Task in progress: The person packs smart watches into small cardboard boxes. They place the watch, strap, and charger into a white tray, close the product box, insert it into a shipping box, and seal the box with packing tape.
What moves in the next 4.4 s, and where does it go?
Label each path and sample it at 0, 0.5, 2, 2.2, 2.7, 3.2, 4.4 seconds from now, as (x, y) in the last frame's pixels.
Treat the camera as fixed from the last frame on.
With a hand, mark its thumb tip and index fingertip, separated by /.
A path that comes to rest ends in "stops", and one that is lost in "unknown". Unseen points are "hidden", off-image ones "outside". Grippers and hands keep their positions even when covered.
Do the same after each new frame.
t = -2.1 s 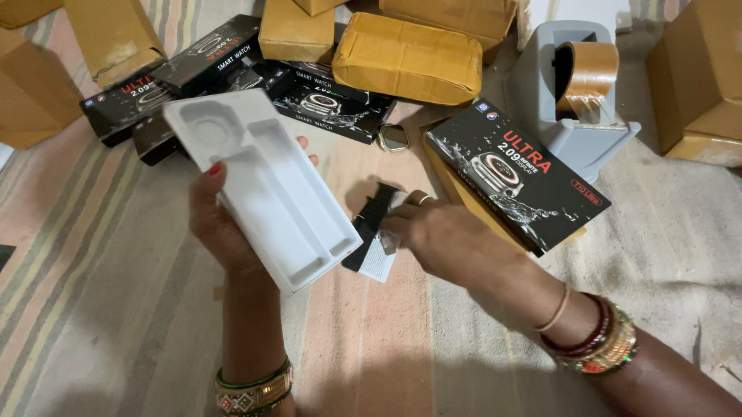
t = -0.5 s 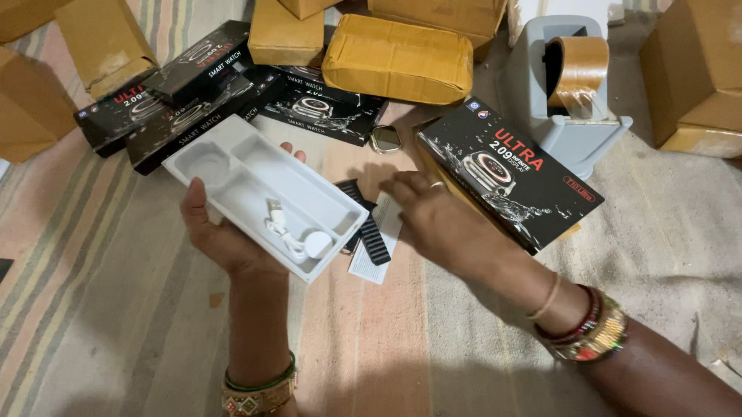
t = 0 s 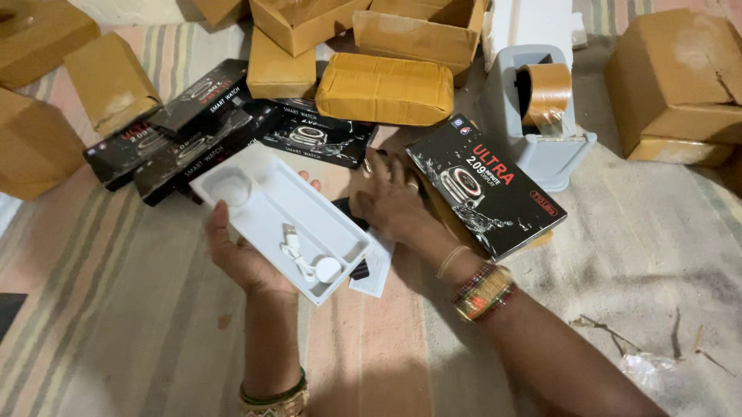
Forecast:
white plastic watch tray: (281, 220) (297, 219) (398, 267) (410, 284) (408, 288) (293, 233) (315, 228)
white charging cable: (310, 258) (320, 260) (387, 309) (383, 327) (379, 331) (301, 277) (343, 264)
smart watch body: (373, 164) hidden (429, 179) (431, 189) (423, 214) (252, 177) (272, 183)
black ribbed strap half with holes: (351, 218) (351, 218) (351, 218) (351, 218) (351, 218) (351, 218) (340, 197)
left hand: (220, 206)/(265, 166) (233, 203)/(281, 162) (355, 209)/(397, 206) (378, 208)/(441, 216) (394, 210)/(441, 209) (243, 191)/(298, 179) (247, 202)/(312, 167)
right hand: (357, 193)/(372, 147) (382, 197)/(380, 186) (436, 192)/(420, 187) (439, 206)/(432, 175) (429, 224)/(420, 186) (413, 220)/(413, 206) (388, 241)/(383, 220)

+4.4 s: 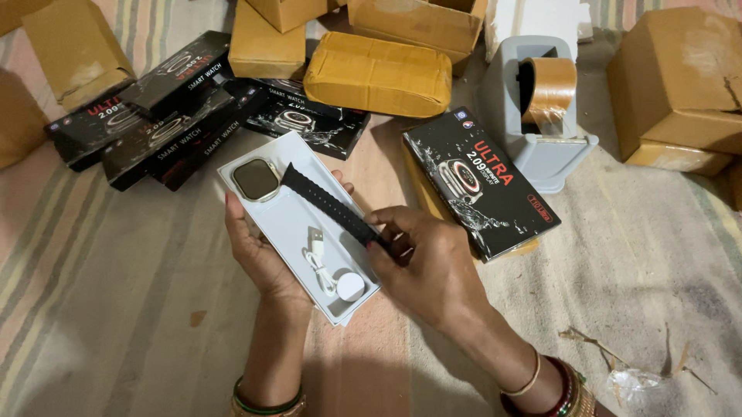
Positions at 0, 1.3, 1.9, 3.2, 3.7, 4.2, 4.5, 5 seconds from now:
white plastic watch tray: (301, 228) (275, 222) (320, 233) (309, 227) (310, 228) (316, 229) (316, 229) (268, 220)
white charging cable: (329, 268) (296, 264) (333, 277) (333, 271) (336, 271) (336, 274) (337, 274) (291, 261)
smart watch body: (255, 178) (215, 177) (273, 176) (267, 172) (268, 175) (270, 175) (274, 174) (207, 180)
black ribbed strap half with holes: (328, 205) (308, 214) (355, 235) (338, 222) (335, 214) (348, 223) (347, 222) (298, 208)
black strap half with buckle: hidden hidden (348, 216) (337, 210) (350, 212) (346, 207) (342, 210) (287, 201)
left hand: (226, 198)/(300, 162) (186, 197)/(259, 149) (243, 193)/(323, 170) (236, 190)/(287, 162) (242, 197)/(310, 166) (243, 196)/(314, 164) (247, 193)/(319, 160) (179, 198)/(241, 149)
right hand: (379, 247)/(374, 223) (382, 223)/(372, 212) (376, 240)/(374, 227) (364, 242)/(363, 223) (367, 232)/(362, 239) (367, 225)/(363, 222) (363, 231)/(373, 221) (371, 286)/(361, 246)

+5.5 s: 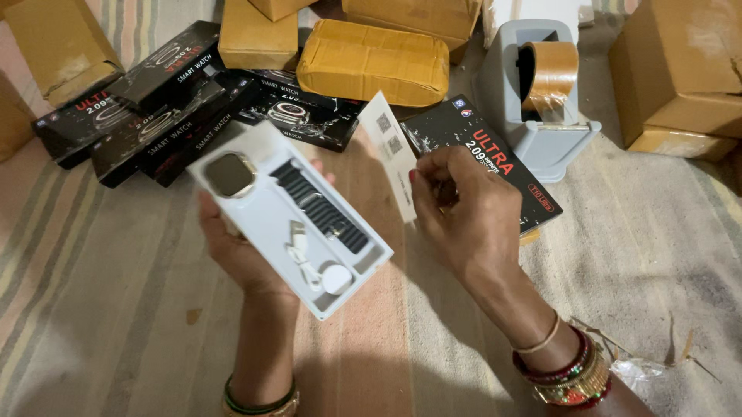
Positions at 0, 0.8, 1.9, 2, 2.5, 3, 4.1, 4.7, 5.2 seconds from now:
white plastic watch tray: (292, 220) (327, 222) (295, 223) (296, 224) hidden hidden hidden hidden hidden
white charging cable: (314, 262) (346, 276) hidden hidden hidden hidden hidden hidden hidden
smart watch body: (228, 174) (267, 173) hidden hidden hidden hidden hidden hidden hidden
black ribbed strap half with holes: (321, 208) (357, 211) hidden hidden hidden hidden hidden hidden hidden
black strap half with buckle: (311, 200) (345, 199) hidden hidden hidden hidden hidden hidden hidden
white paper leaflet: (390, 155) (327, 219) hidden hidden hidden hidden hidden hidden hidden
black ULTRA watch box (lid): (482, 166) (472, 163) (332, 215) (332, 215) (344, 234) (472, 104) (525, 116) (528, 192) (537, 212)
flat yellow-brown cardboard shipping box: (470, 197) (470, 197) (470, 197) (470, 197) (470, 197) (470, 197) (386, 238) (385, 242) (396, 242)
left hand: (206, 191)/(271, 150) (242, 192)/(307, 151) (266, 193)/(303, 170) (266, 193)/(306, 168) (298, 190)/(313, 180) (421, 229)/(388, 204) (368, 200)/(371, 191) (413, 239)/(394, 189) (402, 223)/(400, 207)
right hand: (418, 176)/(424, 166) (432, 205)/(479, 131) (333, 291)/(358, 186) (333, 294)/(359, 187) (345, 278)/(376, 181) (528, 126)/(524, 101) (572, 118)/(580, 104) (558, 155)/(557, 143) (557, 169)/(558, 157)

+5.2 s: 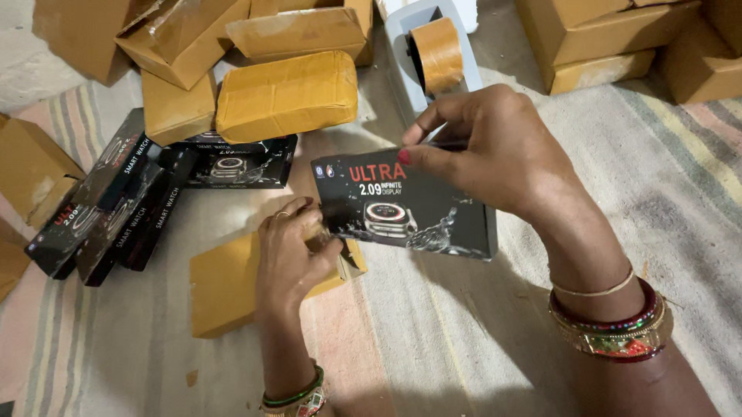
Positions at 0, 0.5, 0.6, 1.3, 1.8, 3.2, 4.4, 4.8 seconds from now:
black ULTRA watch box (lid): (403, 203) (423, 193) (402, 179) (387, 212) (406, 230) (312, 200) (330, 189) (332, 186)
flat yellow-brown cardboard shipping box: (274, 273) (271, 275) (272, 275) (269, 278) (262, 275) (271, 253) stops
left hand: (332, 235)/(328, 220) (322, 230)/(322, 215) (325, 231)/(317, 215) (357, 252)/(323, 219) (359, 299)/(320, 199) (337, 263)/(268, 174) (348, 250)/(276, 160) (348, 252)/(280, 163)
right hand: (414, 155)/(416, 140) (430, 140)/(434, 118) (419, 134)/(422, 114) (394, 163)/(399, 145) (410, 179)/(410, 170) (326, 202)/(321, 184) (348, 200)/(352, 191) (346, 193)/(343, 172)

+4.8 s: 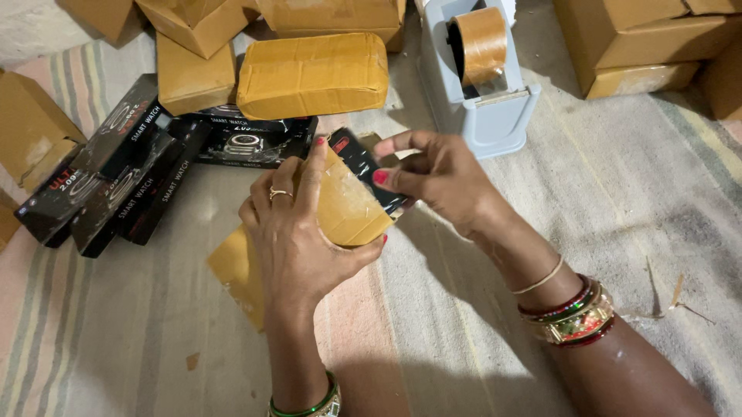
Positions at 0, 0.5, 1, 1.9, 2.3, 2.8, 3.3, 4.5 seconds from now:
black ULTRA watch box (lid): (366, 170) (349, 175) (335, 169) hidden hidden hidden hidden hidden
flat yellow-brown cardboard shipping box: (301, 235) (306, 228) (331, 239) (320, 249) (321, 250) (328, 252) (326, 252) (316, 261)
piece of clear packing tape: hidden hidden hidden hidden hidden hidden (489, 76) (503, 146)
left hand: (377, 241)/(320, 139) (372, 232)/(302, 141) (389, 221)/(270, 136) (386, 230)/(286, 129) (378, 226)/(319, 153) (402, 228)/(357, 165) (403, 224)/(352, 160) (383, 227)/(325, 171)
right hand: (383, 179)/(378, 157) (364, 181)/(357, 175) (367, 166)/(360, 131) (359, 170)/(358, 154) (357, 185)/(348, 165) (497, 83)/(520, 65) (499, 68)/(504, 68) (519, 131)/(525, 129)

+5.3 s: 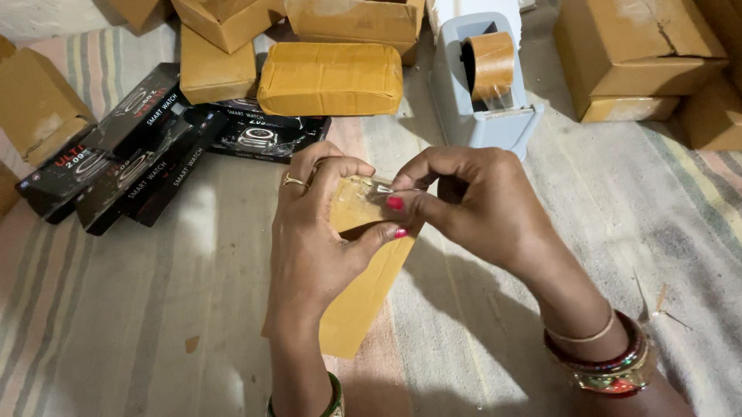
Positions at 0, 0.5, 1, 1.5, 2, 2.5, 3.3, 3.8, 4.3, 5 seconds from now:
flat yellow-brown cardboard shipping box: (345, 262) (341, 257) (338, 259) (348, 260) (346, 272) (373, 194) (362, 224) (379, 215) (364, 223) (366, 210)
piece of clear packing tape: (377, 193) (357, 187) (347, 194) (381, 196) (375, 206) hidden hidden hidden hidden (420, 180)
left hand: (400, 229)/(363, 173) (381, 219)/(335, 154) (377, 234)/(338, 153) (387, 250)/(333, 167) (360, 286)/(320, 264) (373, 228)/(360, 196) (279, 190)/(292, 187) (303, 182)/(311, 178) (300, 190)/(269, 189) (265, 202)/(255, 194)
right hand: (404, 196)/(402, 190) (408, 153)/(457, 110) (367, 193)/(356, 165) (388, 188)/(382, 173) (378, 208)/(373, 170) (474, 115)/(422, 122) (404, 181)/(420, 141) (316, 270)/(309, 219) (383, 185)/(416, 147) (424, 146)/(417, 148)

